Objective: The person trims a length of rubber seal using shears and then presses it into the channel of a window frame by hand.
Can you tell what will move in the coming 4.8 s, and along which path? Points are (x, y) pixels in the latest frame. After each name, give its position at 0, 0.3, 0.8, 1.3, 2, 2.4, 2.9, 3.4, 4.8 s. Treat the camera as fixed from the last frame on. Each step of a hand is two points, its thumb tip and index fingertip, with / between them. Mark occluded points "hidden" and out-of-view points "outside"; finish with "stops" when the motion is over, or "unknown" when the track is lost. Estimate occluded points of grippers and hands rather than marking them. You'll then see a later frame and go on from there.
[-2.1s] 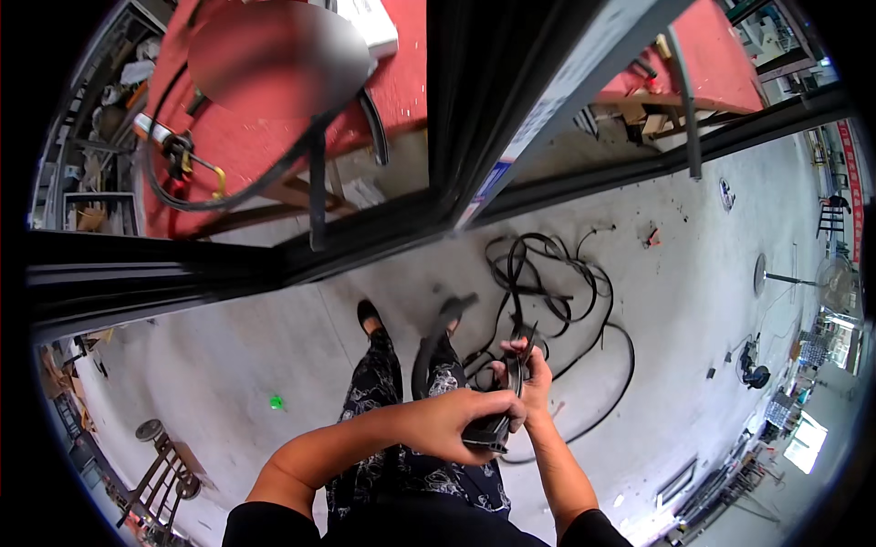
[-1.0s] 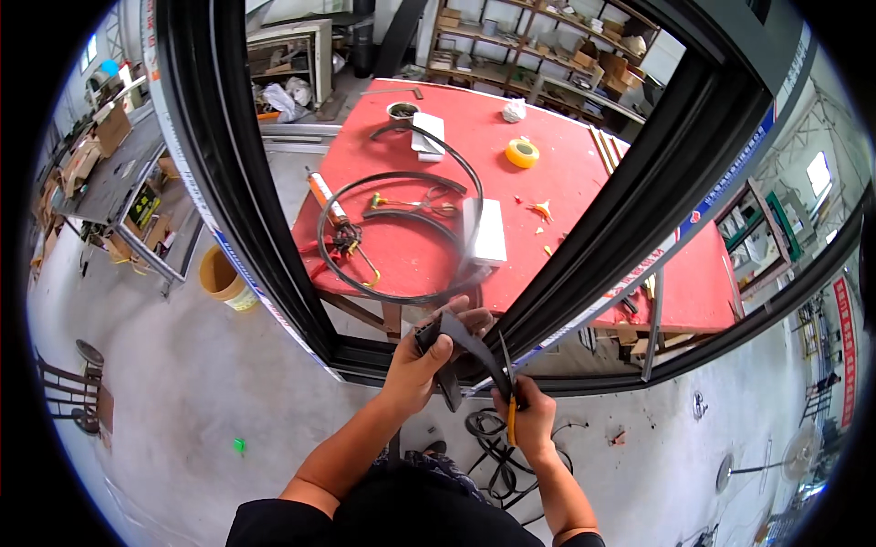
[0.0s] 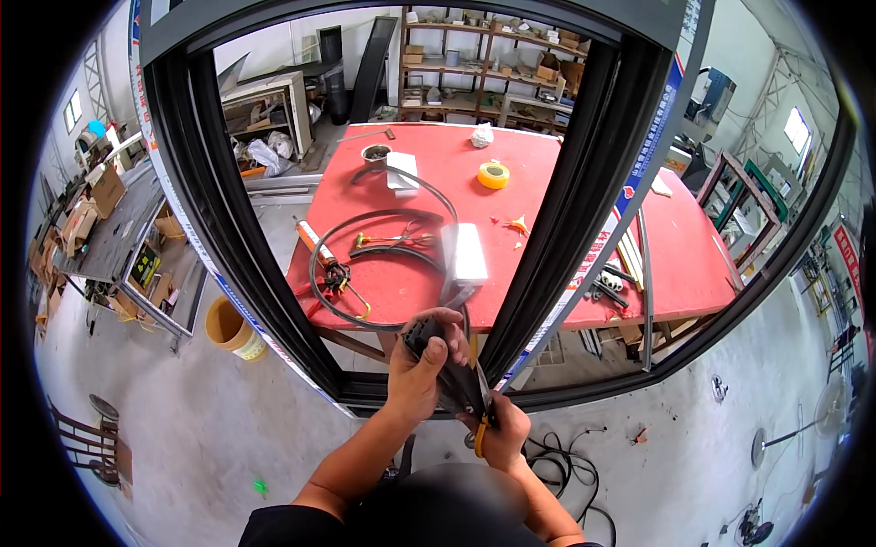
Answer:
black rubber seal strip: (456, 369) (464, 369) (482, 360) (540, 270) (462, 317) (447, 353) (468, 356) (512, 388) (483, 405)
black rubber seal strip: (461, 372) (468, 372) (486, 360) (546, 271) (468, 313) (454, 349) (504, 350) (517, 386) (487, 404)
shears with yellow and red handles: (485, 408) (487, 407) (493, 404) (552, 413) (555, 413) (546, 424) (551, 394) (538, 389) (510, 410)
left hand: (436, 343)/(456, 317) (445, 344)/(467, 314) (447, 282)/(471, 290) (464, 67)/(509, 91) (329, 134)/(339, 151) (297, 200)/(310, 212) (351, 281)/(337, 272) (505, 399)/(520, 364) (475, 419)/(482, 399)
right hand: (456, 417)/(485, 396) (458, 414)/(490, 396) (460, 398)/(495, 383) (512, 402)/(554, 362) (537, 426)/(526, 414) (527, 438)/(518, 436) (525, 406)/(530, 410) (514, 401)/(521, 407) (493, 424)/(502, 402)

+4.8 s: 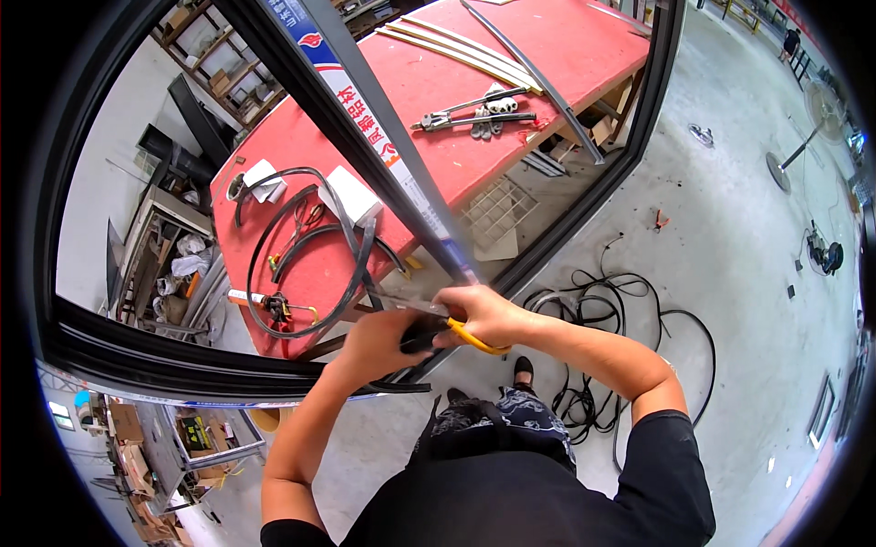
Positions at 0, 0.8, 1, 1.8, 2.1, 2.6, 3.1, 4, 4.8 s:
black rubber seal strip: (422, 332) (386, 385) (390, 383) (407, 378) (406, 375) (415, 370) (437, 355) (248, 413) (261, 408)
black rubber seal strip: (424, 328) (393, 411) (395, 411) (403, 408) (403, 400) (413, 392) (463, 337) (301, 351) (285, 251)
shears with yellow and red handles: (449, 320) (487, 389) (475, 374) (502, 366) (503, 359) (528, 357) (518, 336) (348, 360) (303, 315)
left hand: (427, 350)/(421, 325) (433, 340)/(426, 343) (441, 346)/(433, 347) (476, 349)/(471, 349) (474, 347)/(466, 335) (479, 340)/(472, 327) (453, 318)/(454, 304) (193, 397)/(205, 363) (247, 338)/(260, 334)
right hand: (439, 347)/(437, 316) (474, 395)/(469, 381) (459, 380)/(457, 364) (490, 362)/(478, 352) (493, 357)/(480, 348) (510, 346)/(505, 355) (487, 343)/(500, 302) (346, 366)/(333, 350) (294, 336)/(286, 315)

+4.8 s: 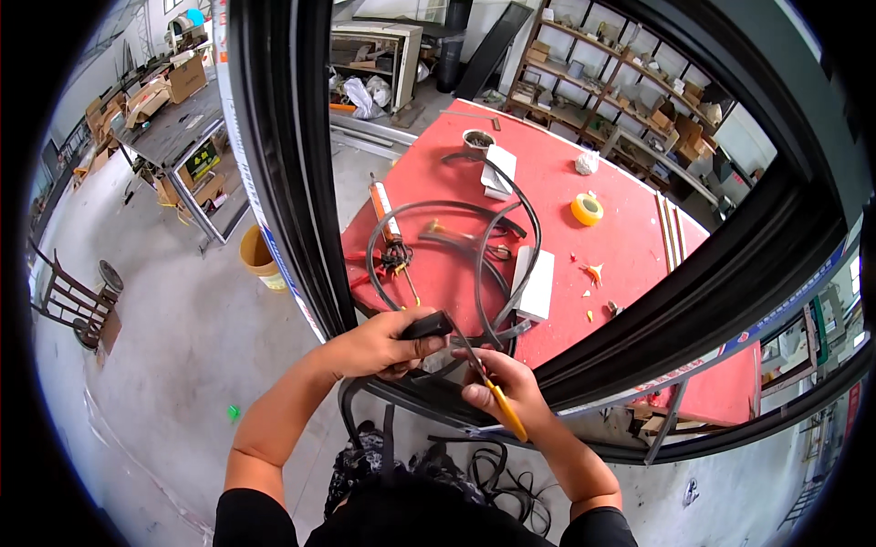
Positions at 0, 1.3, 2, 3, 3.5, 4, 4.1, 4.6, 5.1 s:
black rubber seal strip: (359, 380) (361, 323) (359, 325) (368, 332) (368, 334) (376, 348) (377, 350) (435, 313) (437, 327)
shears with yellow and red handles: (486, 379) (479, 359) (486, 365) (475, 380) (472, 385) (494, 367) (505, 362) (523, 356) (513, 354)
left hand: (441, 341)/(439, 339) (466, 315)/(482, 317) (462, 324)/(473, 324) (461, 339)/(475, 339) (458, 345)/(473, 344) (462, 367)/(477, 363) (468, 359)/(476, 353) (455, 330)/(457, 323) (442, 343)/(456, 333)
right hand: (464, 382)/(464, 348) (452, 361)/(466, 326) (461, 356)/(469, 347) (447, 381)/(461, 357) (446, 389)/(460, 380) (461, 359)/(485, 327) (469, 351)/(493, 325) (490, 383)/(532, 321) (496, 383)/(526, 320)

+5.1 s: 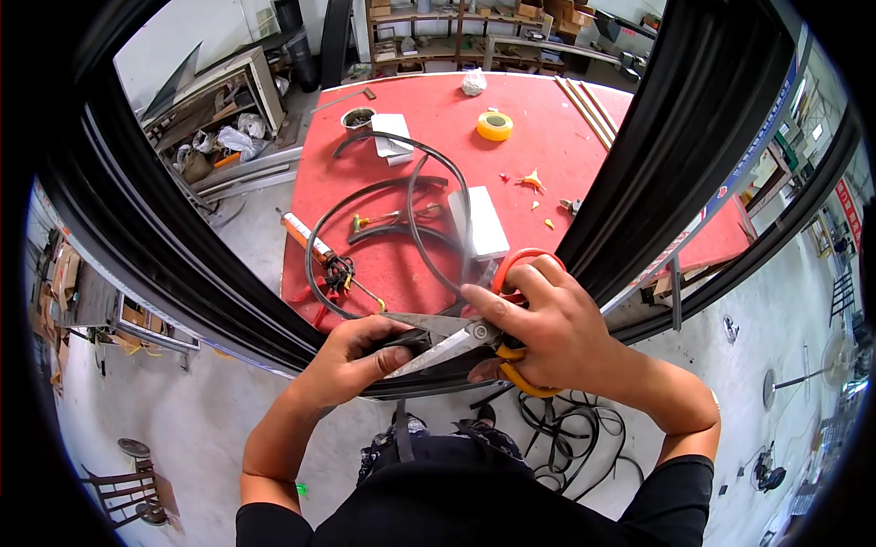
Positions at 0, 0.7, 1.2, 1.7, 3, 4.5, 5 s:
black rubber seal strip: (394, 342) (380, 352) (375, 351) (380, 344) (325, 295) (418, 350) (414, 241)
shears with yellow and red handles: (482, 332) (468, 341) (471, 341) (489, 335) (466, 321) (465, 288) (534, 280)
left hand: (407, 356)/(417, 336) (387, 362)/(400, 342) (392, 368)/(403, 351) (394, 362)/(397, 345) (219, 171)/(245, 172) (413, 340)/(429, 304) (441, 255)/(439, 219)
right hand: (482, 367)/(475, 292) (480, 355)/(478, 312) (465, 369)/(482, 321) (483, 365)/(488, 304) (442, 342)/(448, 302) (446, 268)/(442, 281) (518, 279)/(508, 267)

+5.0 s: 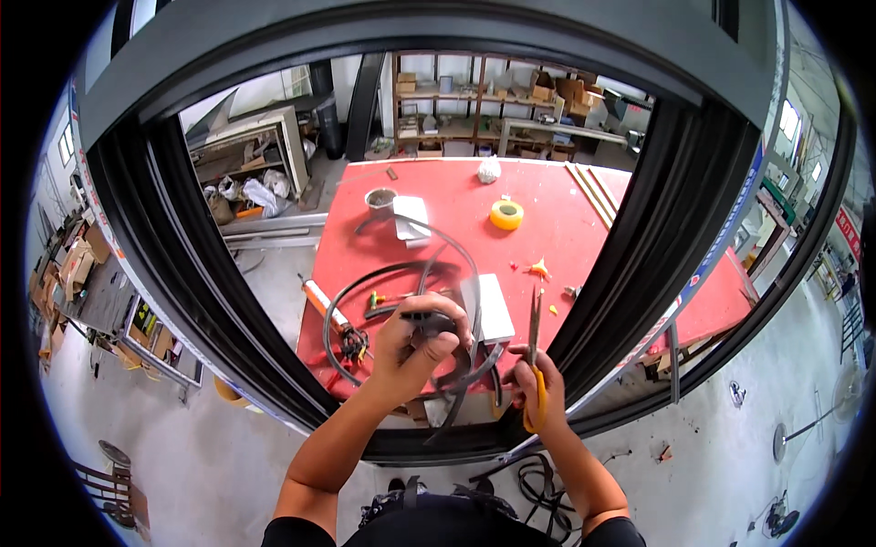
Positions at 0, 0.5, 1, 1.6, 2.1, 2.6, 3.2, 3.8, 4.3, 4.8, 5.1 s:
black rubber seal strip: (435, 328) (480, 345) (463, 412) (441, 419) (433, 408) (429, 399) (404, 369) (385, 347) (406, 268) (442, 236) (499, 203)
shears with yellow and red handles: (532, 362) (580, 355) (544, 401) (516, 409) (500, 398) (493, 399) (478, 375) (438, 336) stops
left hand: (456, 341)/(456, 313) (487, 365)/(498, 343) (464, 433)/(491, 404) (424, 433)/(457, 425) (412, 417)/(446, 412) (412, 414)/(435, 417) (416, 362)/(418, 358) (327, 285)/(331, 282) (307, 219)/(334, 188) (390, 73)/outside (693, 72)/outside
right hand: (519, 361)/(511, 351) (560, 389)/(584, 321) (546, 432)/(548, 372) (520, 429)/(525, 387) (503, 422)/(513, 379) (483, 430)/(498, 384) (471, 377)/(477, 377) (402, 341)/(394, 314) (400, 265)/(406, 246) (510, 175)/(457, 184) (547, 143)/(473, 136)

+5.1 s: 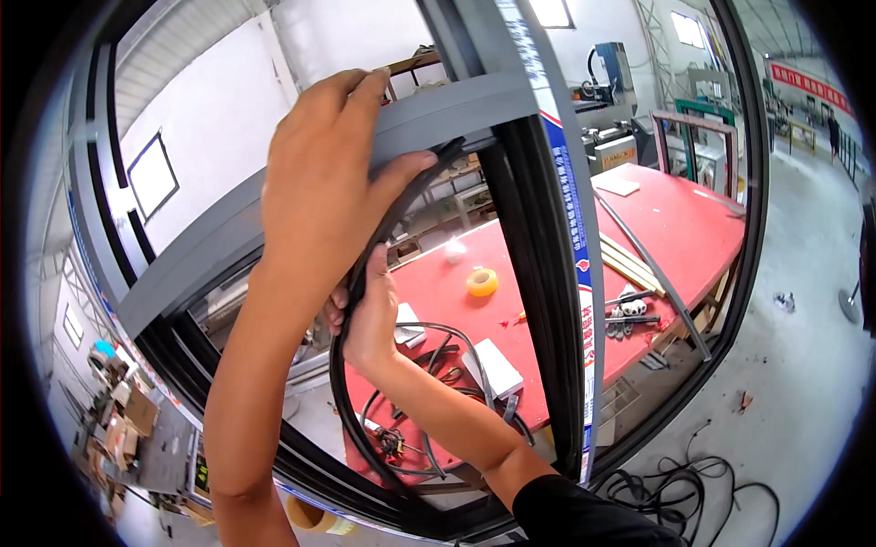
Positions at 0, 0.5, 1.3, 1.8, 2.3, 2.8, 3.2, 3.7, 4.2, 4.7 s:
black rubber seal strip: (349, 308) (360, 309) (386, 311) (407, 294) (406, 305) (406, 301) (391, 269) (385, 219) (361, 224) (374, 201)
left hand: (408, 152)/(382, 76) (454, 146)/(431, 87) (446, 146)/(426, 87) (440, 142)/(423, 83) (439, 141)/(422, 86) (427, 163)/(422, 80) (386, 311)/(366, 282) (373, 241)/(351, 206) (358, 210)/(344, 205) (363, 208)/(349, 185)
right hand: (390, 247)/(346, 267) (385, 217)/(343, 234) (367, 224)/(327, 228) (373, 224)/(338, 248) (369, 231)/(335, 254) (388, 208)/(360, 230) (425, 190)/(377, 229) (438, 158)/(390, 178) (479, 197)/(479, 173) (491, 119)/(475, 76)

